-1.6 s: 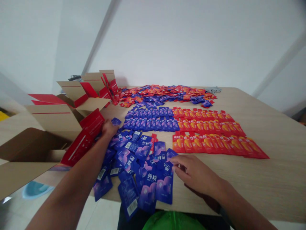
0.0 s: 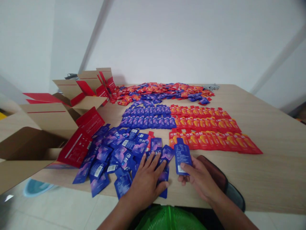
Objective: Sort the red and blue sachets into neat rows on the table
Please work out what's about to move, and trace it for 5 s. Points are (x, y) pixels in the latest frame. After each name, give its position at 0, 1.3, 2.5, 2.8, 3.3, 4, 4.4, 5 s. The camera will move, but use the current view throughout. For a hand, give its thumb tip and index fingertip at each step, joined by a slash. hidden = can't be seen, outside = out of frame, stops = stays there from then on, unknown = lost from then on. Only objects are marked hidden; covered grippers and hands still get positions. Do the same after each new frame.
stack of blue sachets: (183, 157) (184, 168) (181, 169) (180, 169) (181, 185) (183, 168) (183, 167) (176, 168)
blue sachet: (167, 154) (164, 149) (159, 140) (158, 135) (173, 163) hidden hidden hidden
blue sachet: (164, 182) (164, 182) (164, 182) (164, 182) (164, 182) (165, 184) (162, 171) (156, 183)
left hand: (167, 186)/(169, 163) (155, 152)/(160, 151) (160, 148)/(153, 141) (156, 138)/(155, 137) (174, 168)/(178, 161) (161, 209)/(172, 179) (154, 186)/(163, 170) (151, 165)/(156, 155)
right hand: (181, 164)/(180, 163) (183, 160)/(174, 159) (177, 167)/(170, 160) (179, 155)/(169, 159) (178, 172)/(168, 172) (185, 165)/(174, 154) (184, 164)/(174, 156) (172, 165)/(168, 160)

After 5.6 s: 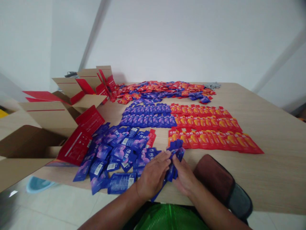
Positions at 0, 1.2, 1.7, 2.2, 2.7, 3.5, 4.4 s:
stack of blue sachets: (175, 158) (176, 164) (177, 164) (172, 163) (171, 162) (159, 154) (161, 153)
red sachet: (152, 137) (152, 137) (153, 134) (153, 139) (152, 134) (140, 122) (168, 97)
left hand: (165, 170)/(171, 161) (139, 166)/(137, 153) (154, 139)/(151, 133) (156, 137)/(152, 134) (150, 128)/(149, 127) (135, 117)/(133, 120) (143, 131)/(141, 125)
right hand: (174, 155)/(168, 151) (175, 165)/(170, 153) (176, 164)/(170, 153) (170, 163)/(167, 152) (170, 161)/(166, 153) (155, 152)/(152, 152) (157, 151)/(153, 152)

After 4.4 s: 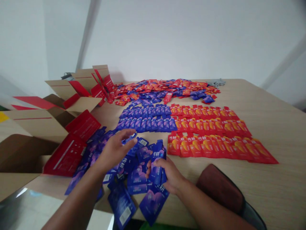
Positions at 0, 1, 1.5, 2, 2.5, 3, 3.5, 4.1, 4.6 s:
stack of blue sachets: (158, 165) (173, 151) (173, 150) (167, 151) (172, 149) (172, 148) (171, 150) (195, 160) (190, 173)
blue sachet: (153, 203) (151, 200) (157, 196) (157, 196) (157, 196) (157, 196) (157, 196) (183, 195) (192, 198)
left hand: (138, 140)/(137, 132) (161, 185)/(158, 155) (160, 172)/(156, 153) (153, 162)/(153, 149) (150, 154)/(155, 147) (149, 148)/(154, 141) (147, 225)/(149, 183) (177, 216)/(175, 180) (166, 177)/(159, 154)
right hand: (155, 164)/(150, 163) (171, 148)/(170, 142) (171, 146)/(170, 144) (165, 147)/(163, 144) (170, 145)/(169, 141) (171, 145)/(169, 140) (169, 147)/(167, 143) (191, 157)/(188, 151) (184, 171)/(181, 165)

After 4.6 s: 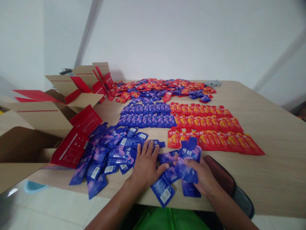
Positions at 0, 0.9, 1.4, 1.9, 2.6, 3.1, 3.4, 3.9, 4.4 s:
stack of blue sachets: (188, 161) (171, 140) (174, 137) (178, 138) (183, 140) (178, 139) (177, 140) (176, 141) (175, 138)
left hand: (167, 167)/(160, 147) (167, 158)/(163, 148) (171, 137)/(166, 141) (162, 131)/(160, 136) (163, 135)/(161, 136) (161, 134)/(160, 136) (152, 132)/(153, 130) (144, 141)/(141, 134) (170, 137)/(165, 139)
right hand: (183, 159)/(181, 155) (170, 138)/(168, 135) (169, 140)/(169, 137) unknown

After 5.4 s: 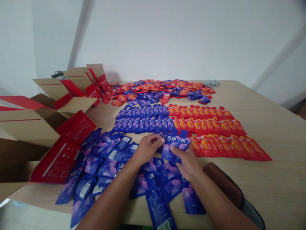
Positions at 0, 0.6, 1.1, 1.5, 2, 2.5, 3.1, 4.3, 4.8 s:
stack of blue sachets: (175, 146) (179, 146) (177, 147) (172, 150) (146, 138) (146, 141) (147, 142) (143, 141) (143, 141)
blue sachet: hidden (154, 133) (153, 141) stops
left hand: (163, 140)/(162, 142) (151, 132)/(148, 136) (148, 138)/(148, 135) (172, 148)/(168, 154) (147, 131)/(141, 138) (143, 136)/(140, 140) (145, 136)/(142, 141) (181, 210)/(176, 173) (177, 203)/(177, 178)
right hand: (170, 146)/(173, 144) (172, 143)/(172, 144) (174, 142)/(172, 144) (174, 143)/(168, 151) (170, 145)/(171, 154) (170, 145)/(171, 154) (170, 145)/(171, 154) (187, 192)/(185, 171) (187, 195)/(184, 176)

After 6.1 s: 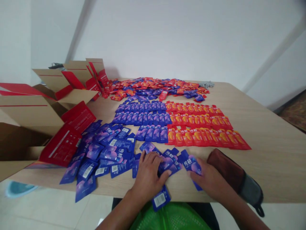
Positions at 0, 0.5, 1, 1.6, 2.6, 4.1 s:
blue sachet: (194, 169) (194, 148) (174, 141) (182, 130) (177, 136) (176, 137)
blue sachet: (167, 161) (167, 163) (161, 139) hidden hidden hidden
left hand: (168, 173)/(166, 162) (165, 167)/(164, 162) (156, 140)/(157, 143) (156, 181)/(160, 169) (141, 130)/(136, 136) (147, 153)/(159, 145)
right hand: (191, 171)/(190, 165) (185, 147)/(182, 150) (171, 132)/(166, 134) (174, 132)/(174, 131) (169, 132)/(166, 138) (171, 135)/(168, 135)

